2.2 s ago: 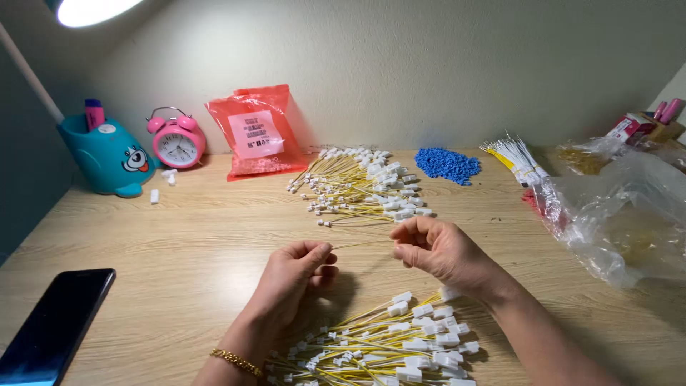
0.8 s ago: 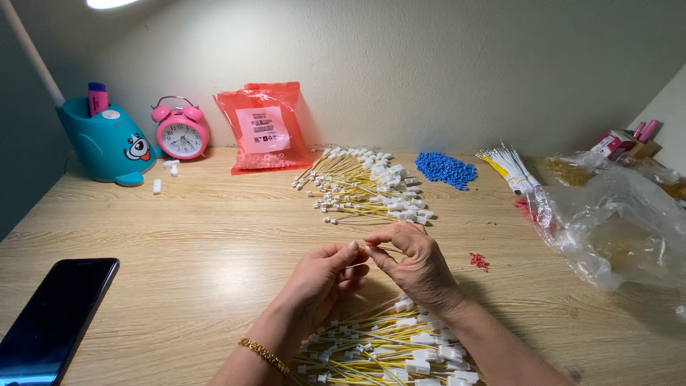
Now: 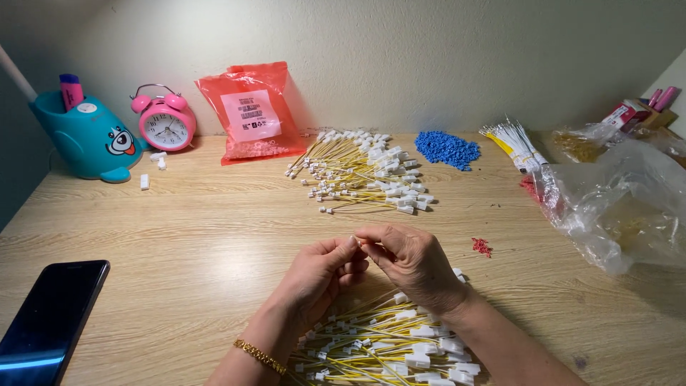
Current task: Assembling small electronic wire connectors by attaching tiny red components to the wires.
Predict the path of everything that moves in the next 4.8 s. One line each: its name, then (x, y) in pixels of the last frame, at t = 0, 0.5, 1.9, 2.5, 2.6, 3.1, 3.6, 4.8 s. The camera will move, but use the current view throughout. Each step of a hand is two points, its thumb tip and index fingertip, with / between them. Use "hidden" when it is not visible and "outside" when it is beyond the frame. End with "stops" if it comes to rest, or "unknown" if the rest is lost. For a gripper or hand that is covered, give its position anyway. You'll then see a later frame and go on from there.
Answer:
yellow and white wire with white connectors: (392, 255) (385, 245) (395, 243) (397, 243) (397, 243) (396, 243) (390, 240) (386, 231)
left hand: (355, 241)/(357, 257) (356, 242)/(362, 255) (357, 238)/(360, 251) (357, 238)/(358, 250) (357, 238)/(358, 251) (356, 237)/(357, 251) (355, 237)/(358, 250) (342, 223)/(351, 227)
right hand: (363, 248)/(356, 235) (362, 245)/(362, 242) (370, 241)/(368, 237) (369, 241)/(370, 238) (369, 240)/(370, 237) (368, 242)/(365, 236) (368, 238)/(361, 242) (419, 262)/(423, 267)

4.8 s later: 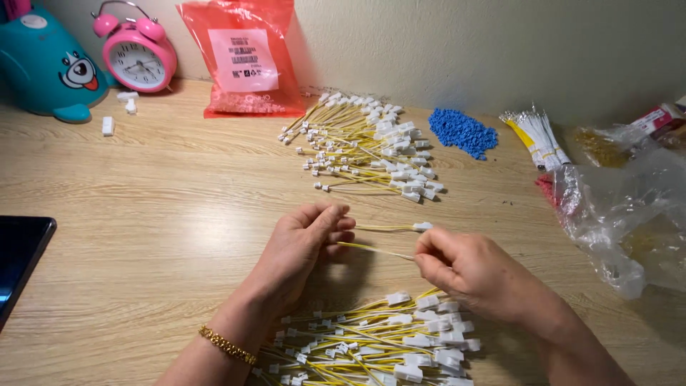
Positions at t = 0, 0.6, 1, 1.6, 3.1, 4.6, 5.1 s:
yellow and white wire with white connectors: (386, 252) (403, 235) (408, 231) (399, 233) (386, 232) (389, 229) (392, 227)
left hand: (339, 207)/(348, 212) (348, 219)/(352, 221) (349, 224)/(351, 217) (347, 227)/(347, 221) (341, 228)/(340, 224) (356, 225)/(358, 235) (353, 228)/(356, 235)
right hand: (422, 262)/(425, 268) (442, 243)/(446, 255) (448, 237)/(439, 235) (436, 239)/(424, 238) (466, 250)/(473, 249) (359, 225)/(362, 239) (360, 224)/(361, 238)

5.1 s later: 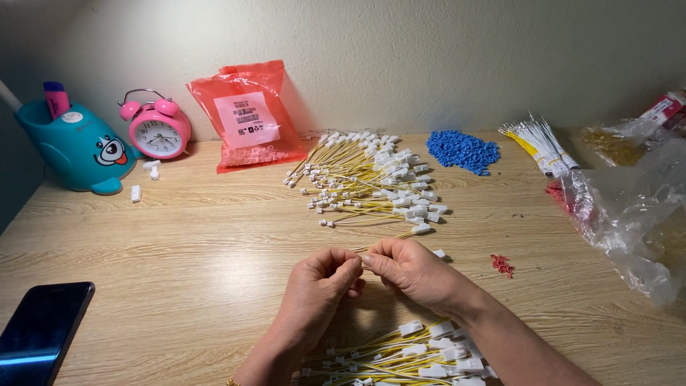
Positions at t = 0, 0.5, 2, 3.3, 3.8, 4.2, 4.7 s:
yellow and white wire with white connectors: (397, 257) (394, 261) (389, 259) (388, 271) (393, 267) (388, 261) (381, 247)
left hand: (359, 262)/(362, 270) (363, 267)/(358, 282) (348, 259)/(343, 246) (351, 268)/(344, 247) (355, 270)/(346, 244) (355, 259)/(345, 230) (333, 250)/(330, 226)
right hand: (365, 258)/(368, 272) (364, 264)/(364, 277) (360, 259)/(362, 258) (358, 273)/(349, 266) (365, 269)/(365, 271) (359, 264)/(353, 261) (375, 340)/(384, 336)

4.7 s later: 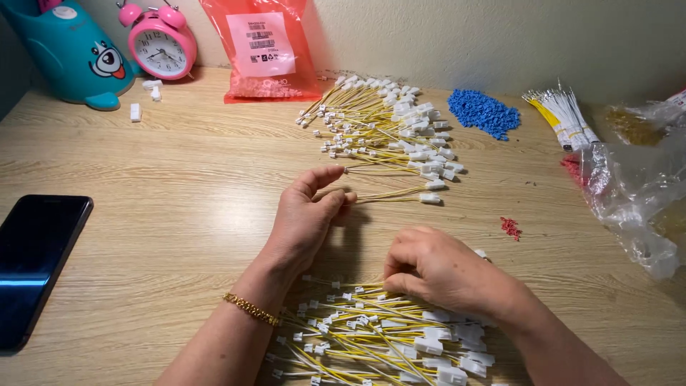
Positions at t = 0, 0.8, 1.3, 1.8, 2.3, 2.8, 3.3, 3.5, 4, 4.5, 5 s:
yellow and white wire with white connectors: (377, 283) (415, 221) (418, 223) (408, 213) (410, 215) (409, 216) (407, 207) (407, 208) (389, 206) (390, 210) (383, 209)
left hand: (345, 195)/(344, 172) (367, 205)/(371, 197) (369, 210)/(372, 204) (359, 207)/(360, 207) (359, 209)/(361, 208) (362, 210)/(363, 207) (358, 197)/(359, 195) (363, 197)/(366, 193) (370, 199)/(370, 193) (371, 203)/(372, 203) (368, 197)/(368, 197)
right hand: (382, 284)/(391, 281) (444, 229)/(451, 239) (437, 231)/(439, 244) (550, 186)/(541, 185) (503, 219)/(506, 223) (511, 203)/(524, 209) (493, 206)/(483, 200) (458, 215)/(452, 209) (405, 209)/(399, 202) (401, 213)/(399, 214) (389, 211)/(383, 205)

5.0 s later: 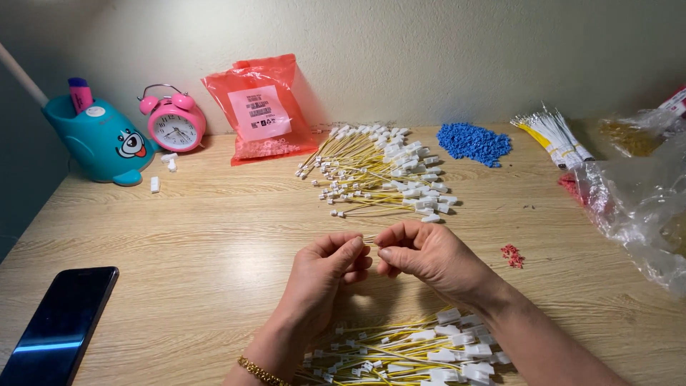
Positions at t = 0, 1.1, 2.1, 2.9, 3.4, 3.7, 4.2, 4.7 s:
yellow and white wire with white connectors: (377, 252) (405, 258) (404, 260) (405, 262) stops

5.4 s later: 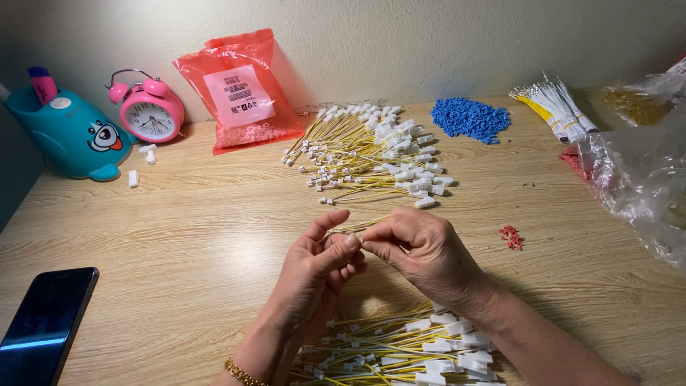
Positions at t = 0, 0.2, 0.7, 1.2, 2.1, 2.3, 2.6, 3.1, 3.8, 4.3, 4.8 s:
yellow and white wire with white connectors: (401, 247) (403, 241) (402, 241) (359, 230) (377, 233) (377, 233) (377, 233) hidden hidden hidden hidden
yellow and white wire with white connectors: hidden hidden hidden hidden (386, 237) (385, 238) (381, 242) (357, 244) (396, 241) stops
left hand: (353, 241)/(346, 217) (352, 240)/(345, 215) (357, 243)/(356, 214) (329, 220)/(324, 198) (347, 230)/(356, 220) (349, 233)/(355, 224) (346, 237)/(351, 234) (341, 242)/(346, 238) (342, 240)/(346, 233) (345, 240)/(349, 232) (348, 239)/(352, 235)
right hand: (367, 245)/(362, 240) (372, 239)/(372, 242) (371, 245)/(373, 246) (368, 255)/(367, 240) (402, 243)/(405, 249) (400, 243)/(398, 249) (394, 244)/(399, 248) (372, 250)/(371, 218) (516, 241)/(497, 233) (480, 251)/(481, 246) (481, 243)/(486, 250)

